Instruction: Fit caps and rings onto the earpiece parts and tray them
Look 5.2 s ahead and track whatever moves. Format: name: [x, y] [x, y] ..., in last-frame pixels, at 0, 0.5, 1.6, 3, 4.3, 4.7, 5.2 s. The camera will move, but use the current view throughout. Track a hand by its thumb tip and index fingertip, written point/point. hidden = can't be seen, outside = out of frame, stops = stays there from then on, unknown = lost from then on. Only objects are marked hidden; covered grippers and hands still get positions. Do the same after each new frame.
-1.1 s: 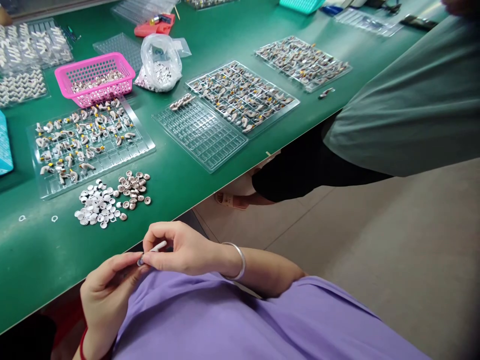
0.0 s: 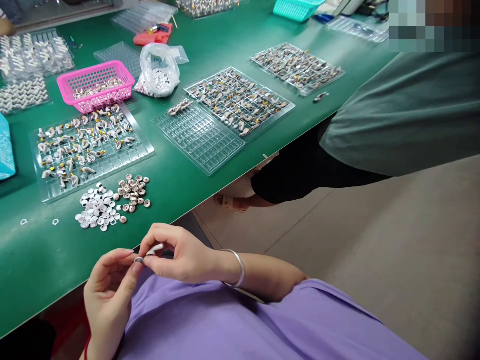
white stemmed earpiece: [150, 253] [151, 254] [169, 201] [156, 236] stops
left hand: [138, 266]/[126, 255] [139, 265]/[123, 259] [125, 216]/[120, 220] [153, 250]/[148, 241] [149, 252]/[147, 243] [149, 250]/[149, 244] [148, 261]/[150, 256]
right hand: [144, 265]/[144, 261] [144, 266]/[145, 264] [169, 201]/[166, 199] [151, 248]/[155, 236] [150, 248]/[156, 246] [151, 247]/[157, 246] [148, 257]/[150, 249]

